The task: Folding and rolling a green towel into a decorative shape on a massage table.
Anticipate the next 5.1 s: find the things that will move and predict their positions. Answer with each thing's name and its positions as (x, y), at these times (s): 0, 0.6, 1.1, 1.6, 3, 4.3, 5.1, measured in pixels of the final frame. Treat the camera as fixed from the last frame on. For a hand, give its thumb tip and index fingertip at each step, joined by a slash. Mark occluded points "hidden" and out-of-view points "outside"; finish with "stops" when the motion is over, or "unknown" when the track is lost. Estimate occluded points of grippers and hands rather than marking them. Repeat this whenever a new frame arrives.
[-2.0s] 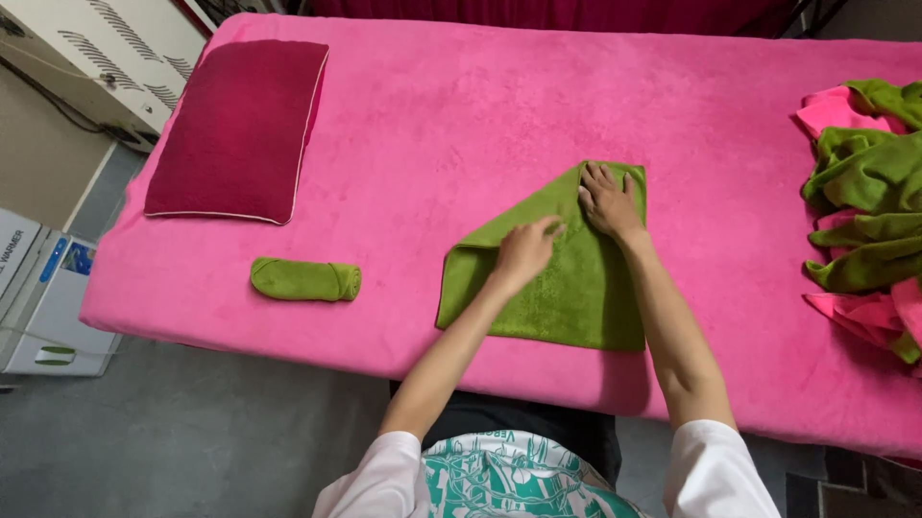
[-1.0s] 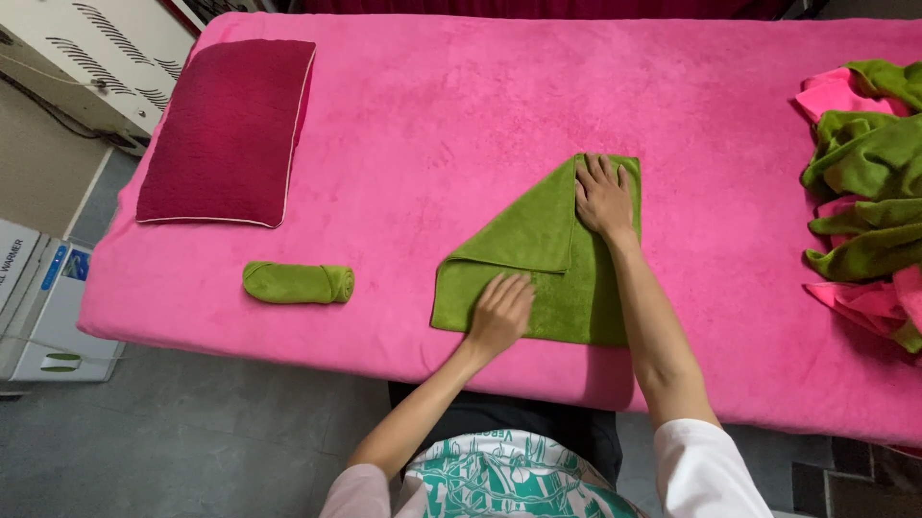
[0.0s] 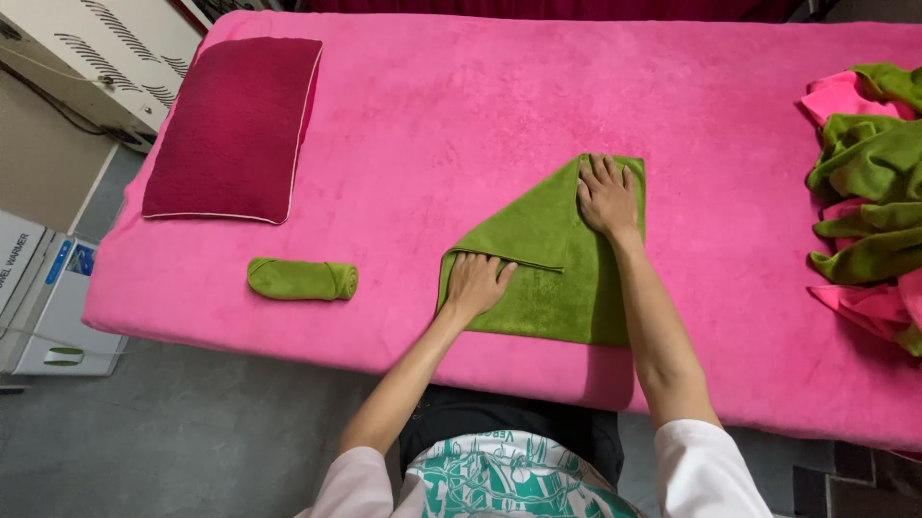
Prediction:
left hand: (515, 268)/(497, 268) (486, 299)/(478, 268) (551, 268)/(555, 241) (554, 262)/(559, 242) (464, 251)/(461, 235) (466, 287)/(457, 257) (612, 358)/(610, 335)
right hand: (577, 180)/(579, 162) (576, 180)/(578, 161) (577, 178)/(580, 157) (577, 178)/(578, 157) (543, 188)/(543, 165) (569, 168)/(583, 150) (711, 219)/(688, 206)

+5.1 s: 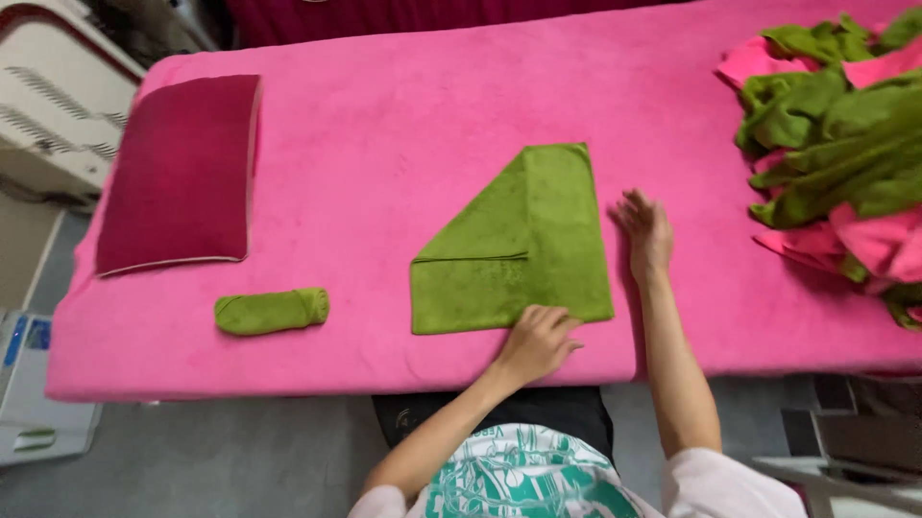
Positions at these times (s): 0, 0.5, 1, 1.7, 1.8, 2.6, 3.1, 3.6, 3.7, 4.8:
left hand: (586, 346)/(580, 324) (602, 321)/(605, 315) (589, 296)/(590, 275) (602, 199)/(588, 172) (608, 199)/(600, 171) (540, 279)/(549, 256) (552, 260)/(562, 237) (613, 197)/(617, 176) (617, 193)/(620, 171) (508, 302)/(503, 271)
right hand: (654, 199)/(632, 190) (685, 274)/(656, 259) (620, 295)/(586, 269) (609, 283)/(594, 264) (615, 280)/(595, 261) (625, 278)/(634, 260) (625, 275)/(636, 259) (626, 269)/(636, 256) (625, 269)/(636, 256) (607, 256)/(623, 244)

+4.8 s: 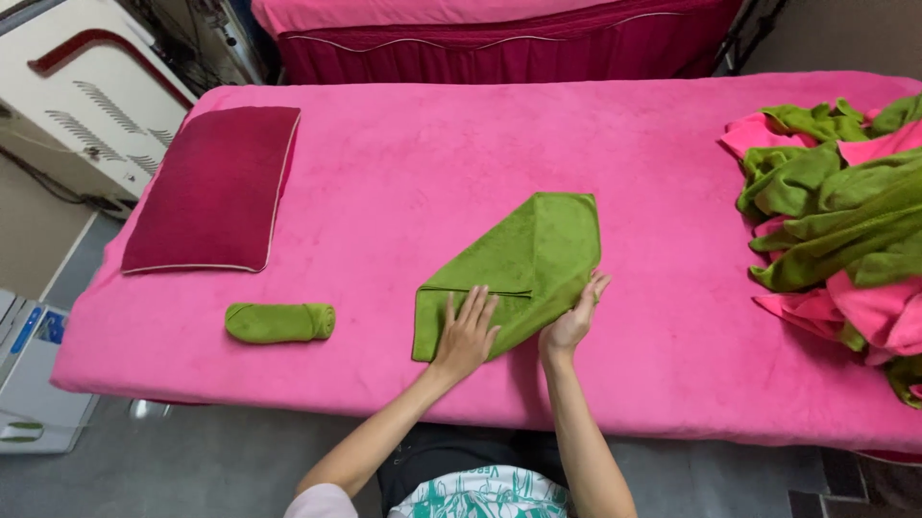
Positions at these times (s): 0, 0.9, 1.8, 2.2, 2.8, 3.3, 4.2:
green towel: (516, 281) (496, 272) (507, 269) (507, 266) (505, 269) stops
left hand: (502, 326)/(499, 296) (472, 359)/(453, 326) (484, 236)/(486, 230) (478, 237)/(480, 231) (478, 240)/(480, 234) stops
right hand: (596, 287)/(613, 279) (508, 219)/(529, 223) (559, 249)/(571, 234) (557, 252)/(561, 240) (555, 262)/(556, 238) (566, 253)/(568, 231) (542, 264)/(540, 251)

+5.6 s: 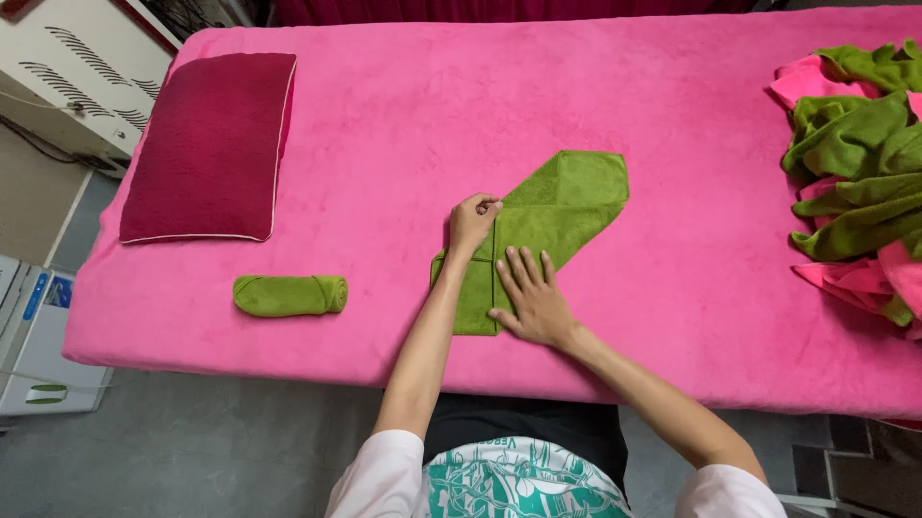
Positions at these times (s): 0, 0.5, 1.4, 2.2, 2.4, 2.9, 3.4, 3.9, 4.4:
green towel: (529, 239) (529, 237) (529, 240) (524, 239) (525, 236) (525, 237) (513, 245) (440, 220) (522, 254)
left hand: (501, 208)/(499, 200) (500, 208)/(499, 199) (498, 208)/(496, 200) (493, 321)/(496, 312) (491, 314)/(489, 306) (494, 320)/(498, 314) (468, 327)/(471, 319) (416, 122)/(431, 115) (582, 142)/(578, 151)
right hand: (486, 313)/(494, 261) (478, 381)/(470, 326) (540, 268)/(536, 232) (535, 288)/(523, 244) (542, 273)/(525, 237) (551, 252)/(543, 246) (533, 265)/(526, 254) (487, 243)/(495, 247) (544, 228)/(545, 228)

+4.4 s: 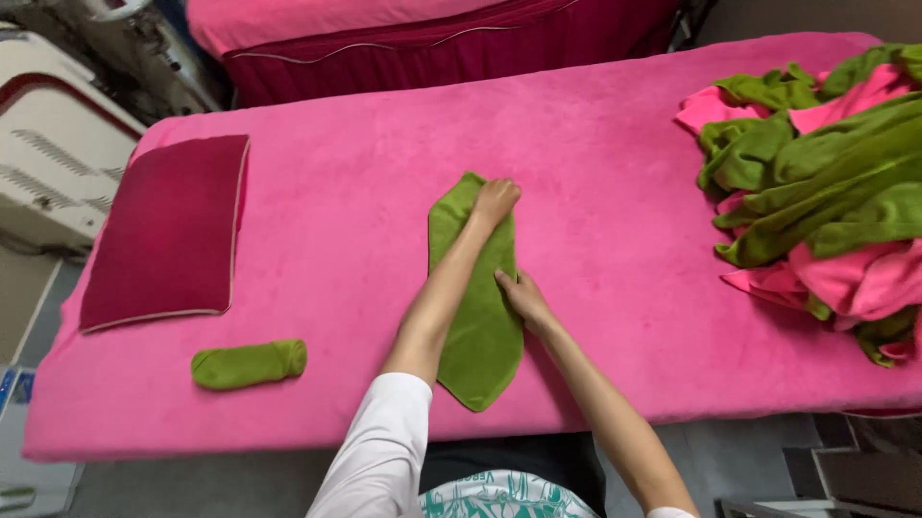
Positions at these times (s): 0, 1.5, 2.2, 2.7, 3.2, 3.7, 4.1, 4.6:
left hand: (517, 184)/(515, 193) (470, 172)/(463, 154) (463, 221)/(455, 204) (457, 228)/(444, 204) (459, 223)/(444, 197) (463, 262)/(454, 240) (449, 253)/(443, 232) (453, 227)/(439, 201)
right hand: (489, 267)/(493, 267) (519, 178)/(515, 183) (479, 199)/(476, 185) (448, 194)/(457, 168) (459, 194)/(458, 174) (472, 253)/(474, 232) (466, 202)/(472, 184) (446, 201)/(457, 172)

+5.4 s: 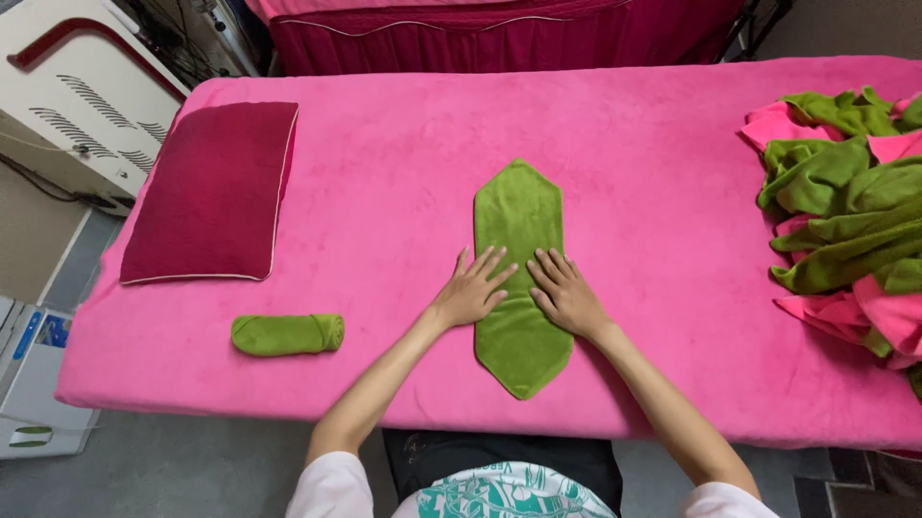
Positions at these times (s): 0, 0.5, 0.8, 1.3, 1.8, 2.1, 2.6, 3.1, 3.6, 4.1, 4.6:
green towel: (521, 279) (520, 277) (521, 278) (524, 274) (524, 269) (522, 264) (523, 264) (522, 260) (523, 258) (520, 249) (517, 249)
left hand: (508, 293)/(518, 265) (498, 377)/(512, 342) (514, 395)/(529, 343) (516, 404)/(525, 345) (508, 349)/(510, 324) (505, 343)/(501, 317) (509, 356)/(518, 352) (518, 346)/(520, 340) (516, 348)/(523, 336) (511, 323)/(515, 320) (511, 328)/(512, 320)
right hand: (530, 289)/(524, 260) (554, 383)/(538, 348) (541, 385)/(528, 344) (550, 372)/(547, 365) (550, 351)/(547, 353) (545, 344)/(550, 333) (549, 358)/(536, 353) (548, 348)/(541, 351) (535, 355)/(529, 347) (532, 324)/(533, 322) (533, 337)/(522, 320)

